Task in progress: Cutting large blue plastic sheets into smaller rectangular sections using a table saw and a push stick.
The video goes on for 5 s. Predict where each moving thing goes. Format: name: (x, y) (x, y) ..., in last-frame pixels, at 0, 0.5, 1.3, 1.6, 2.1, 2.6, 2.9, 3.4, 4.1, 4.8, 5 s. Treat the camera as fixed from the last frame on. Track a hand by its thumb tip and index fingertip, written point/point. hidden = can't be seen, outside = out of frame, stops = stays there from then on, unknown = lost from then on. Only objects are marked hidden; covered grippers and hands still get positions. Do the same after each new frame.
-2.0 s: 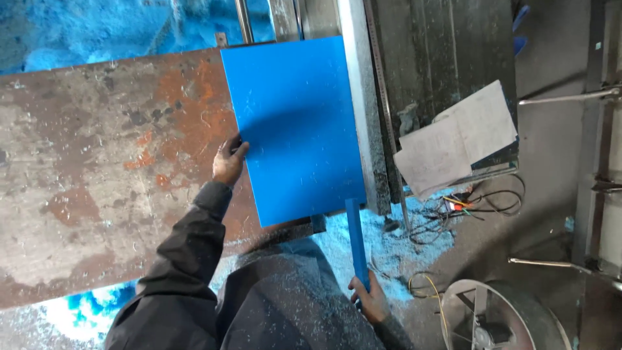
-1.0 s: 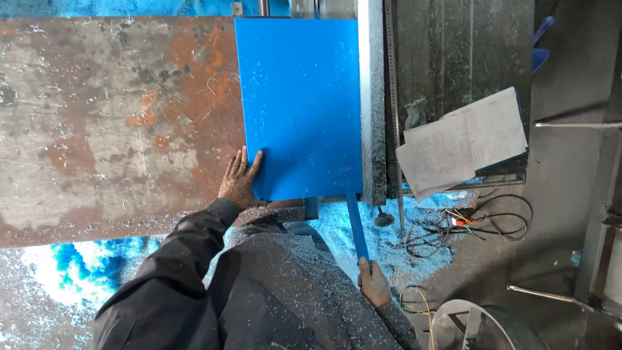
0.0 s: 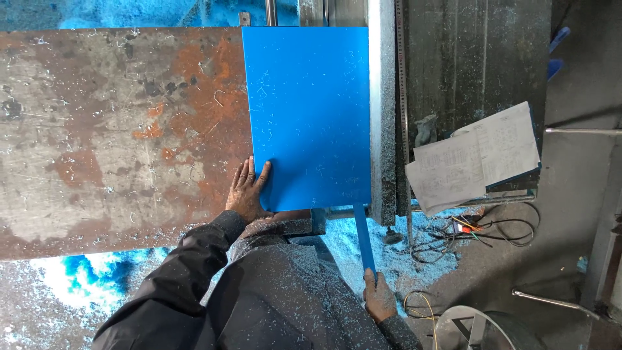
blue plastic sheet: (310, 119) (310, 117) (308, 109) (308, 105) (306, 98) (302, 90) (299, 78) (298, 69) (291, 51) (287, 23) (288, 15)
blue push stick: (364, 244) (365, 242) (364, 237) (364, 232) (362, 226) (360, 217) (358, 209) (356, 200) (353, 179) (350, 147) (351, 137)
rusty metal sliding table: (133, 138) (133, 135) (130, 129) (129, 124) (128, 121) (123, 113) (121, 99) (119, 91) (113, 78) (115, 52) (117, 45)
left hand: (279, 217)/(268, 162) (280, 215)/(268, 160) (279, 210)/(266, 154) (277, 207)/(266, 151) (276, 200)/(265, 143) (272, 184)/(263, 136) (267, 179)/(260, 128) (263, 176)/(256, 121) (257, 158)/(249, 100) (250, 129)/(244, 64) (252, 117)/(244, 51)
right hand: (368, 273)/(370, 278) (368, 272)/(371, 277) (366, 268)/(372, 268) (366, 262)/(373, 263) (366, 254)/(378, 253) (361, 246)/(371, 247) (359, 237)/(370, 238) (357, 231)/(374, 228) (355, 206)/(364, 214) (352, 173)/(363, 180) (352, 163)/(364, 171)

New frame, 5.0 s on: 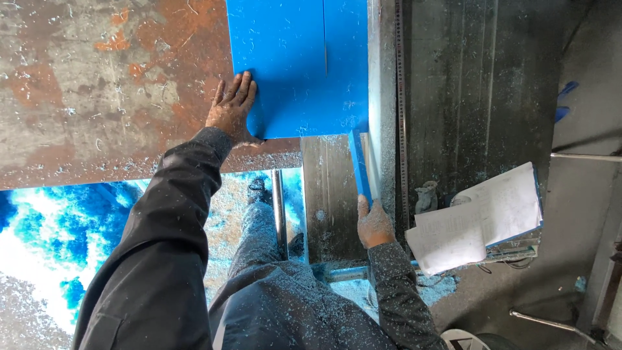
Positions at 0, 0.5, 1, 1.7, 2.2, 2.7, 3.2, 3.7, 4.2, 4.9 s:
blue plastic sheet: (300, 49) (300, 29) (296, 14) (277, 15) (270, 43) (270, 67) (262, 149) (263, 208) (293, 239) (337, 204)
blue push stick: (361, 170) (360, 148) (358, 126) (370, 70) (342, 178) (345, 228) (351, 227) (371, 260) (380, 314) (396, 312)
narrow blue plastic strip: hidden hidden hidden (347, 1) outside hidden hidden hidden hidden hidden
rusty metal sliding table: (122, 68) (127, 54) (128, 45) (135, 45) (123, 55) (125, 65) stops
left hand: (260, 148)/(254, 83) (259, 129)/(253, 61) (257, 110)/(247, 38) (252, 97)/(246, 25) (250, 139)/(244, 95) (241, 143)/(225, 145) (254, 235)/(252, 225) (219, 213)/(243, 214) (248, 220)/(247, 217) (308, 186)/(297, 186)
right hand: (362, 198)/(373, 204) (362, 175)/(373, 183) (360, 154)/(370, 166) (372, 96)/(381, 114) (350, 210)/(348, 218) (350, 262)/(345, 266) (321, 262)/(324, 251) (327, 283)/(332, 294) (344, 331)/(348, 336) (374, 341)/(374, 333)

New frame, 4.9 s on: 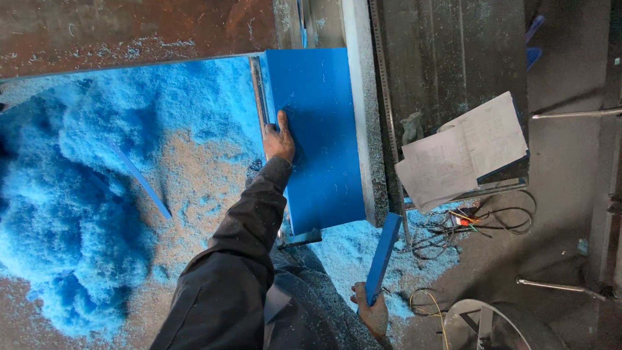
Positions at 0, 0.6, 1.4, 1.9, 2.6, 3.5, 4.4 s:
blue plastic sheet: (314, 139) (311, 137) (303, 138) (301, 133) (301, 125) (301, 111) (300, 68)
blue push stick: (383, 258) (373, 258) (352, 258) (354, 254) (353, 247) (352, 238) (350, 194)
left hand: (281, 114)/(273, 125) (273, 130)/(265, 133) (288, 229)/(268, 193) (289, 230)/(268, 192) (288, 223)/(267, 187) (289, 213)/(267, 174) (284, 172)/(265, 128)
right hand: (361, 287)/(362, 284) (357, 292)/(360, 290) (358, 293)/(361, 299) (359, 287)/(362, 288) (357, 280)/(364, 280) (356, 270)/(367, 269) (352, 221)/(360, 227)

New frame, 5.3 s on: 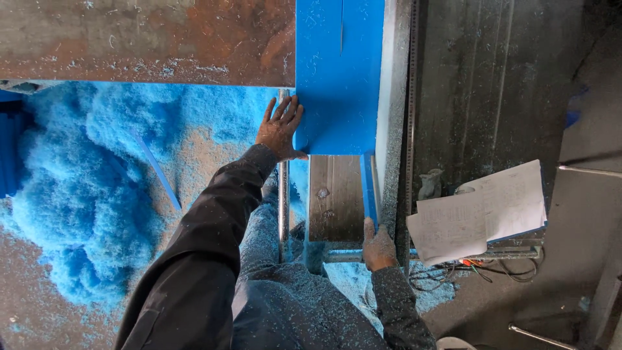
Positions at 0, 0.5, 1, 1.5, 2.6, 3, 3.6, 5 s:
blue plastic sheet: (337, 63) (337, 40) (334, 18) (336, 6) outside outside (250, 99) (359, 190)
blue push stick: (369, 193) (367, 169) (366, 146) (370, 127) (390, 64) (394, 148) (283, 159) (380, 300)
rusty metal sliding table: (141, 39) (141, 39) (152, 29) (159, 34) (169, 33) stops
left hand: (304, 163)/(300, 106) (301, 136)/(299, 77) (300, 113)/(297, 52) (303, 96)/(299, 33) outside outside (275, 199)/(243, 163) (354, 182)/(337, 178)
right hand: (369, 220)/(378, 228) (366, 196)/(379, 204) (365, 172)/(374, 183) (368, 154)/(376, 167) (390, 90)/(380, 115) (386, 175)/(379, 190) (274, 203)/(283, 187) (368, 335)/(368, 326)

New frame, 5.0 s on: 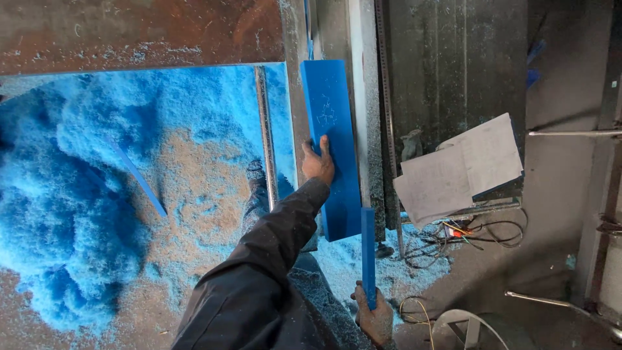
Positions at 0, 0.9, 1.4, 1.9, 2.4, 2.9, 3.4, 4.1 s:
blue plastic sheet: (331, 148) (334, 135) (326, 124) (324, 128) (324, 121) (324, 117) (325, 114) (323, 103)
blue push stick: (368, 257) (363, 253) (356, 257) (347, 251) (345, 247) (345, 242) (344, 240) (344, 230)
left hand: (325, 138)/(309, 140) (331, 146)/(312, 136) (335, 185)/(341, 144) (328, 197)/(338, 149) (331, 172)/(340, 143) (328, 167)/(339, 138) (326, 154)/(340, 132) (327, 146)/(337, 125)
right hand: (360, 291)/(359, 285) (358, 287)/(356, 283) (365, 292)/(360, 300) (352, 281)/(350, 290) (350, 276)/(347, 289) (348, 273)/(346, 285) (346, 272)/(344, 284) (345, 260)/(343, 274)

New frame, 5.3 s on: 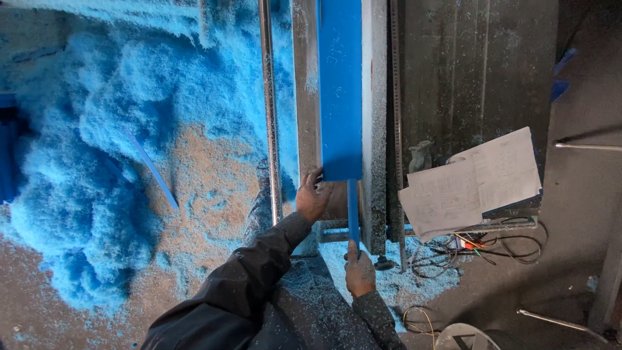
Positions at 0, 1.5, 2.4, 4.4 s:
blue plastic sheet: (340, 84) (332, 41) (322, 1) hidden
blue push stick: (354, 218) (346, 176) (333, 153) outside
left hand: (332, 184)/(319, 167) outside outside unknown
right hand: (351, 245)/(348, 260) (343, 202)/(344, 224) (329, 174)/(328, 192) outside/(314, 11)

